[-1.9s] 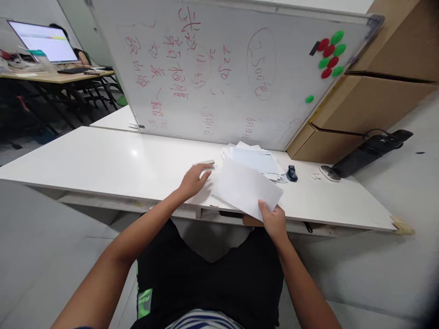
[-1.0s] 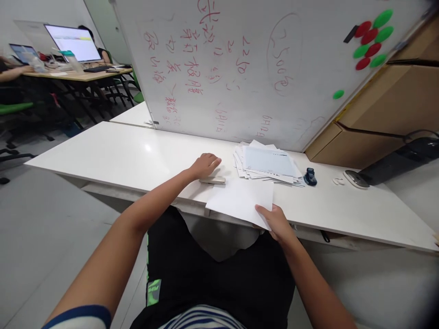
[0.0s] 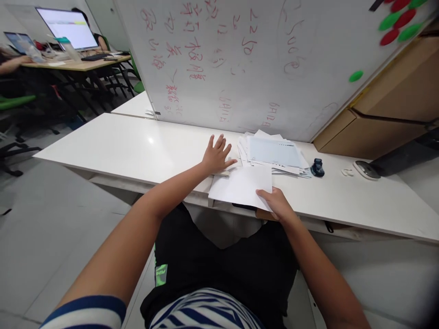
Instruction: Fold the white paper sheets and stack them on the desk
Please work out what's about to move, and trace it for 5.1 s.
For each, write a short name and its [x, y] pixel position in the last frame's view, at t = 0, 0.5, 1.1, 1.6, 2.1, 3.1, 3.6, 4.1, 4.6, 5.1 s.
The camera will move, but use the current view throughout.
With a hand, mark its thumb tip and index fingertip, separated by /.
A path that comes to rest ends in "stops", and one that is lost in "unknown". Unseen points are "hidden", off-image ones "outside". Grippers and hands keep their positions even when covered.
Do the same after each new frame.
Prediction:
blank white paper sheets: [244, 186] [259, 187] [266, 180] [208, 129] [195, 132] stops
light blue paper sheets: [274, 153] [274, 153] [274, 153] [274, 153] [274, 153] [274, 153] [275, 148] [280, 146] [285, 144] [285, 144]
left hand: [237, 160]/[235, 145] [200, 150]/[194, 146] [201, 153]/[194, 146] [199, 151]/[198, 160] [187, 145]/[180, 153] [190, 145]/[187, 154] stops
right hand: [255, 190]/[255, 188] [274, 193]/[275, 190] [282, 188]/[286, 184] [218, 135]/[221, 134] [205, 127]/[205, 128] [253, 160]/[256, 151] [263, 153]/[263, 149] [271, 149]/[269, 149] [259, 154]/[266, 148] [260, 153]/[264, 150]

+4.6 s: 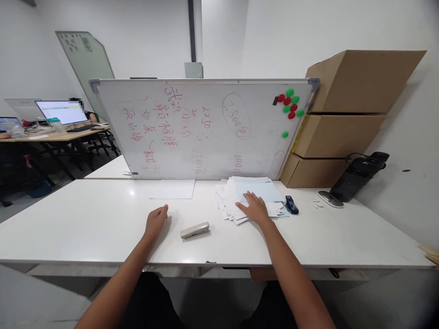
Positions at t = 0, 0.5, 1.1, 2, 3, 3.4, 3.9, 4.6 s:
light blue paper sheets: [259, 190] [259, 190] [257, 191] [257, 194] [257, 192] [260, 199] stops
left hand: [167, 206]/[164, 219] [168, 206]/[164, 219] [166, 206]/[164, 220] [168, 206]/[166, 219] [243, 214]/[237, 190] [243, 209]/[241, 198] [240, 220]/[235, 211] [234, 207]/[235, 210]
right hand: [238, 203]/[244, 195] [238, 202]/[242, 197] [237, 204]/[238, 195] [244, 201]/[232, 191] [262, 203]/[264, 192] [250, 206]/[251, 193] [245, 214]/[242, 208] [246, 213]/[240, 203]

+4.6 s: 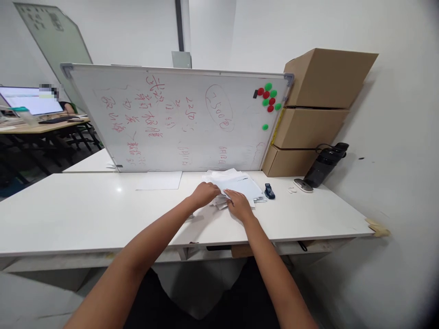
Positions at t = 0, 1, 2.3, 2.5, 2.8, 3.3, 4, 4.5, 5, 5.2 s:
light blue paper sheets: [238, 187] [206, 216] [209, 218] [208, 218] [214, 221] [243, 236] [216, 238] [207, 240] stops
left hand: [217, 194]/[218, 197] [185, 220]/[191, 218] [190, 218]/[194, 216] [189, 218]/[193, 216] [193, 221]/[196, 219] [179, 206]/[178, 199] [195, 198]/[194, 192] [198, 200]/[195, 193] [200, 203]/[197, 193] [200, 204]/[197, 195]

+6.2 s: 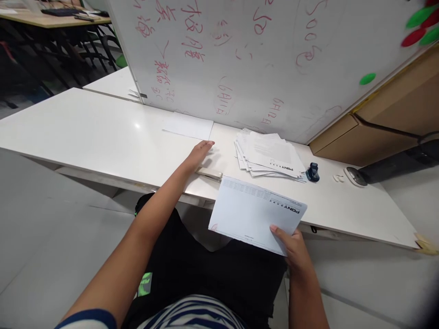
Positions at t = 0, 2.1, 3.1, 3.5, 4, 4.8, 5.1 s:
light blue paper sheets: [257, 214] [193, 125] [197, 129] [193, 123] stops
beige stapler: [209, 174] [209, 174] [209, 174] [209, 174] [209, 174] [201, 146] [205, 146]
left hand: [213, 142]/[216, 144] [179, 123]/[173, 121] [194, 139]/[186, 130] [198, 131]/[196, 126] [259, 199]/[257, 183] [215, 158]/[215, 154] [254, 152]/[254, 142]
right hand: [272, 225]/[271, 220] [252, 162]/[251, 159] [250, 163]/[249, 159] [265, 164]/[260, 160] [254, 160]/[258, 152] [261, 156]/[257, 152] [261, 156]/[256, 153]

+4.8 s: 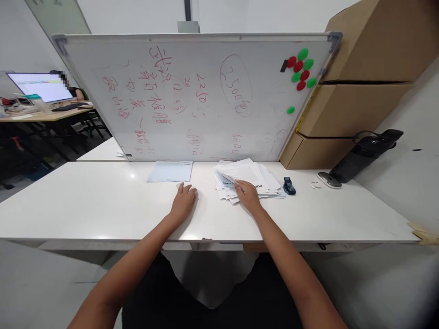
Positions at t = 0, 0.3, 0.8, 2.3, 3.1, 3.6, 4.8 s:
left hand: [195, 197]/[196, 192] [227, 184]/[226, 174] [225, 184]/[223, 176] [230, 192]/[221, 178] [229, 191]/[225, 184] [221, 187]/[224, 190] [225, 185]/[229, 180]
right hand: [236, 185]/[233, 182] [236, 185]/[232, 183] [238, 184]/[236, 192] [249, 183]/[249, 173] [239, 187]/[239, 178] [231, 196]/[230, 180] [234, 188]/[232, 190]

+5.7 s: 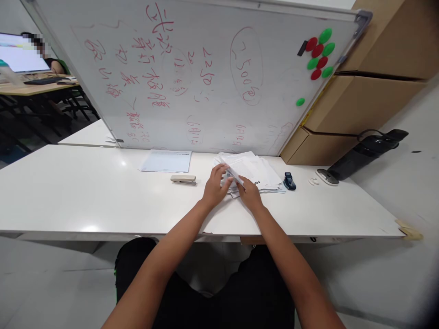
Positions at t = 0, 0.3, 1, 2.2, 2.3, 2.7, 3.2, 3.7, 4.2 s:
printed white paper sheets: [241, 171] [230, 177] [201, 209] [212, 201] [217, 211] [242, 242] [233, 239] [210, 223] [206, 222]
beige stapler: [183, 179] [183, 179] [183, 179] [183, 179] [183, 179] [187, 180] [187, 208] [189, 203] [189, 203]
right hand: [238, 183]/[233, 176] [235, 186]/[223, 179] [225, 209]/[226, 191] [226, 215]/[223, 210] [233, 223]/[230, 217] [255, 256]/[249, 239] [246, 248]/[243, 238] [221, 232]/[222, 222] [218, 232]/[217, 224]

